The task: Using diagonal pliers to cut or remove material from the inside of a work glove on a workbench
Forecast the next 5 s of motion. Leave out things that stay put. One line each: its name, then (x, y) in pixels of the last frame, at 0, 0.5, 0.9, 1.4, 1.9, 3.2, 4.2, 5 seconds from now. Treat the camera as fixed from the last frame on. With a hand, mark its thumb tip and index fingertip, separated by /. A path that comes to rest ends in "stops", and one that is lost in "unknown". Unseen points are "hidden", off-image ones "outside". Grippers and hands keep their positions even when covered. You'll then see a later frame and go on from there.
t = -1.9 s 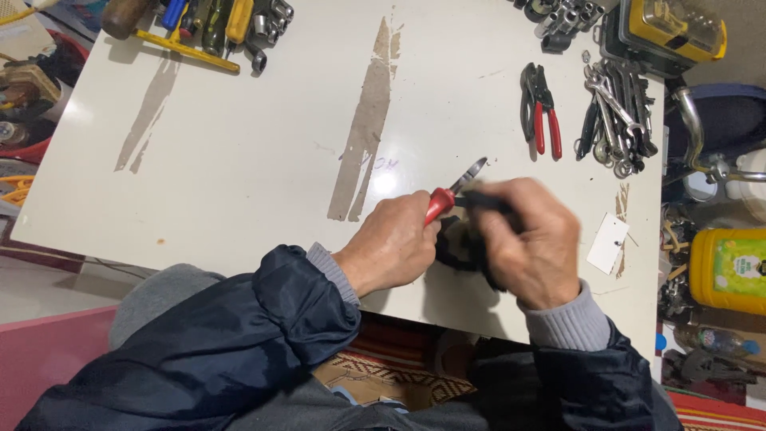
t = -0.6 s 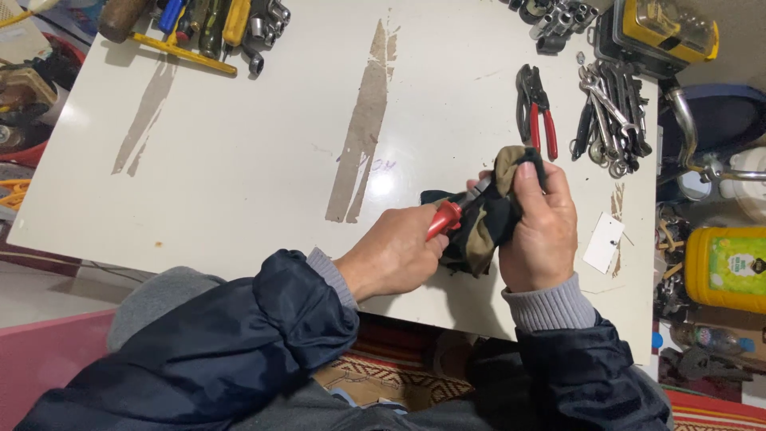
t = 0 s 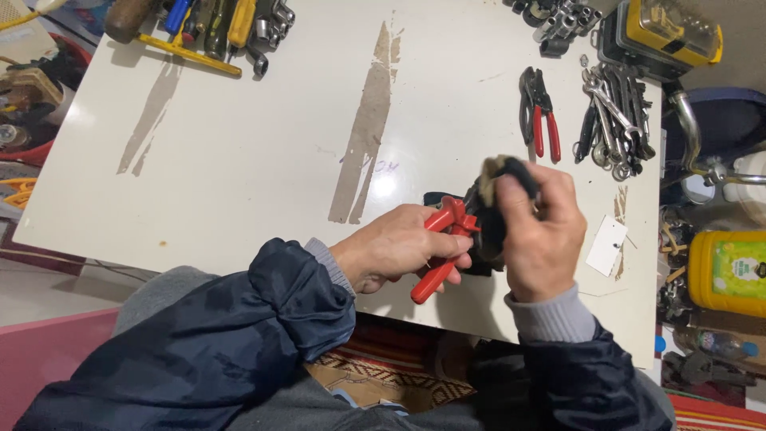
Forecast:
red-handled diagonal pliers: (455, 220) (448, 216) (450, 215) (449, 217) (451, 216) (442, 208) (432, 205) (433, 228)
black and tan camouflage glove: (491, 210) (481, 216) (482, 217) (481, 218) (477, 216) (478, 226) (491, 210) (462, 221)
left hand: (470, 243)/(464, 246) (462, 236)/(458, 236) (464, 235)/(459, 237) (466, 234)/(461, 237) (466, 240)/(461, 241) (448, 231)/(441, 241) (428, 228)/(419, 234) (432, 247)/(419, 248)
right hand: (502, 174)/(511, 165) (476, 194)/(476, 180) (480, 193)/(484, 180) (477, 191)/(476, 180) (486, 188)/(485, 176) (485, 181)/(485, 164) (528, 170)/(530, 146) (465, 195)/(467, 180)

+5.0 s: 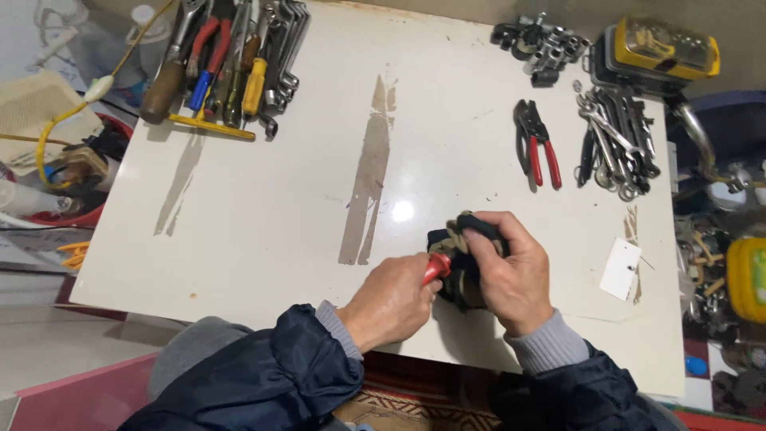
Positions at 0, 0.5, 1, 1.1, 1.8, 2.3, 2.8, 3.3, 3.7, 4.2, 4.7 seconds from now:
red-handled diagonal pliers: (438, 265) (454, 262) (442, 248) (441, 248) (433, 249) (435, 246) (436, 247) (448, 256) (444, 246) (431, 241) (439, 239)
black and tan camouflage glove: (464, 257) (488, 250) (474, 256) (471, 256) (459, 270) (469, 273) (472, 272) (482, 265) (477, 265) (458, 262) (460, 276)
left hand: (438, 284)/(426, 284) (472, 274)/(467, 285) (460, 259)/(454, 265) (458, 264)/(452, 268) (451, 265)/(448, 263) (452, 264)/(449, 261) (456, 268)/(452, 264) (487, 296)/(473, 281) (450, 289)/(440, 245) (433, 271)/(428, 238) (425, 273)/(426, 231)
right hand: (465, 232)/(465, 218) (500, 212)/(503, 198) (467, 232)/(470, 217) (471, 231)/(476, 216) (449, 241)/(439, 228) (465, 243)/(452, 234) (465, 250)/(456, 236) (470, 220)/(472, 218) (467, 219)/(478, 217) (445, 237)/(453, 225) (461, 235)/(466, 236)

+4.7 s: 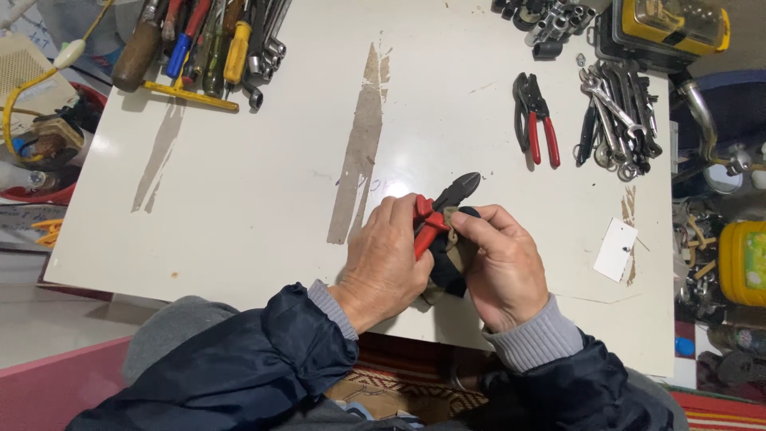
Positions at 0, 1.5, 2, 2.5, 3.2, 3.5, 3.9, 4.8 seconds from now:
red-handled diagonal pliers: (431, 217) (437, 201) (440, 190) (444, 189) (438, 183) (442, 186) (446, 195) (448, 191)
black and tan camouflage glove: (451, 255) (461, 236) (462, 238) (460, 236) (432, 248) (442, 234) (432, 230) (418, 236)
left hand: (416, 252)/(418, 209) (453, 272)/(439, 216) (447, 230)/(443, 190) (413, 181)/(443, 189) (395, 173)/(427, 183) (394, 169)/(441, 182) (402, 184)/(452, 202) (402, 176)/(454, 188)
right hand: (453, 213)/(459, 213) (449, 217)/(460, 202) (460, 208)/(469, 194) (455, 209)/(470, 196) (422, 233)/(434, 225) (451, 211)/(455, 203) (442, 208)/(439, 199) (427, 223)/(425, 218)

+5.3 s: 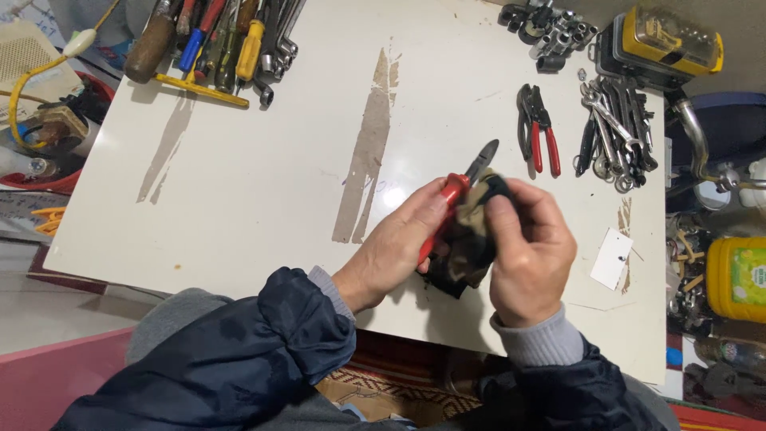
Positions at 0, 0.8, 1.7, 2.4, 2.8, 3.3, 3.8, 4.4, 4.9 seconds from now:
red-handled diagonal pliers: (454, 189) (448, 211) (445, 198) (441, 200) (445, 202) (434, 204) (439, 202) (435, 201) (439, 207)
black and tan camouflage glove: (468, 233) (465, 235) (466, 232) (460, 233) (466, 241) (450, 231) (457, 228) (470, 227) (463, 236)
left hand: (444, 198)/(454, 180) (458, 230)/(455, 194) (462, 245)/(442, 187) (462, 257)/(436, 201) (462, 258)/(436, 206) (462, 268)/(440, 216) (459, 258)/(437, 207) (459, 257)/(432, 212) (461, 266)/(436, 219)
right hand: (496, 199)/(501, 183) (467, 200)/(469, 185) (468, 200)/(472, 188) (469, 209)/(479, 203) (469, 207)/(479, 206) (447, 216)/(460, 202) (460, 209)/(473, 201) (497, 199)/(503, 199) (461, 210)/(476, 211)

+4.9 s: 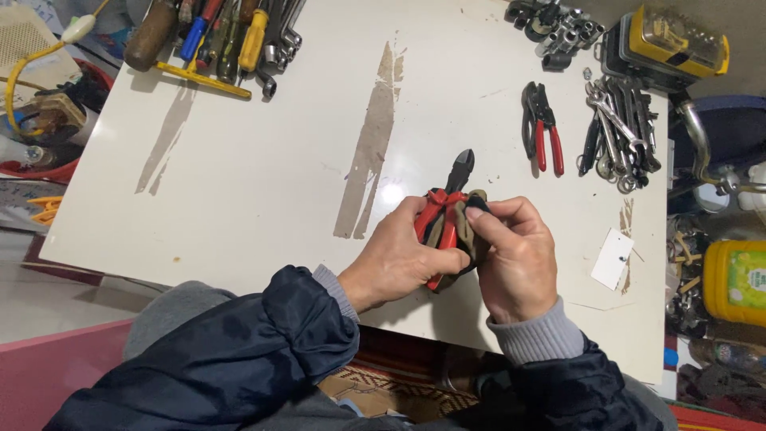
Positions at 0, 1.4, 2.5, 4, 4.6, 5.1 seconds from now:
red-handled diagonal pliers: (444, 204) (411, 169) (434, 187) (446, 199) stops
black and tan camouflage glove: (467, 233) (466, 229) (441, 242) (429, 235) (469, 223) (488, 223)
left hand: (465, 263)/(440, 216) (431, 165)/(423, 192) (412, 162)/(440, 198) (422, 177)/(450, 216) (434, 186)/(460, 227) (431, 173)/(462, 218)
right hand: (465, 207)/(481, 208) (503, 191)/(515, 188) (437, 232)/(436, 219) (427, 231)/(426, 217) (484, 193)/(489, 181) (510, 185)/(513, 174)

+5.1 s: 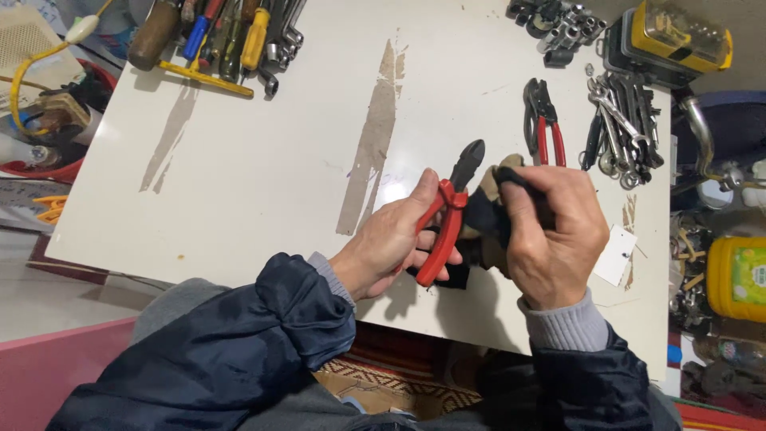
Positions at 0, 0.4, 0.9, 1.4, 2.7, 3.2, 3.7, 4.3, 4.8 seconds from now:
red-handled diagonal pliers: (450, 200) (455, 208) (449, 211) (454, 218) (438, 216) (445, 218) (437, 216) (440, 224) (445, 224)
black and tan camouflage glove: (488, 219) (478, 217) (473, 219) (469, 234) (457, 242) (460, 231) (450, 234) (451, 233) (464, 237)
left hand: (432, 170)/(463, 215) (444, 186)/(468, 225) (439, 185)/(461, 219) (444, 191)/(462, 226) (452, 235)/(450, 243) (445, 234)/(450, 228) (436, 235)/(441, 226) (442, 244)/(435, 217) (441, 245)/(437, 214)
right hand: (510, 181)/(513, 170) (484, 186)/(489, 174) (457, 208)/(472, 184) (475, 203)/(468, 195) (465, 211)/(462, 203) (485, 190)/(483, 180) (464, 207)/(462, 202) (462, 213)/(458, 206) (496, 192)/(493, 182)

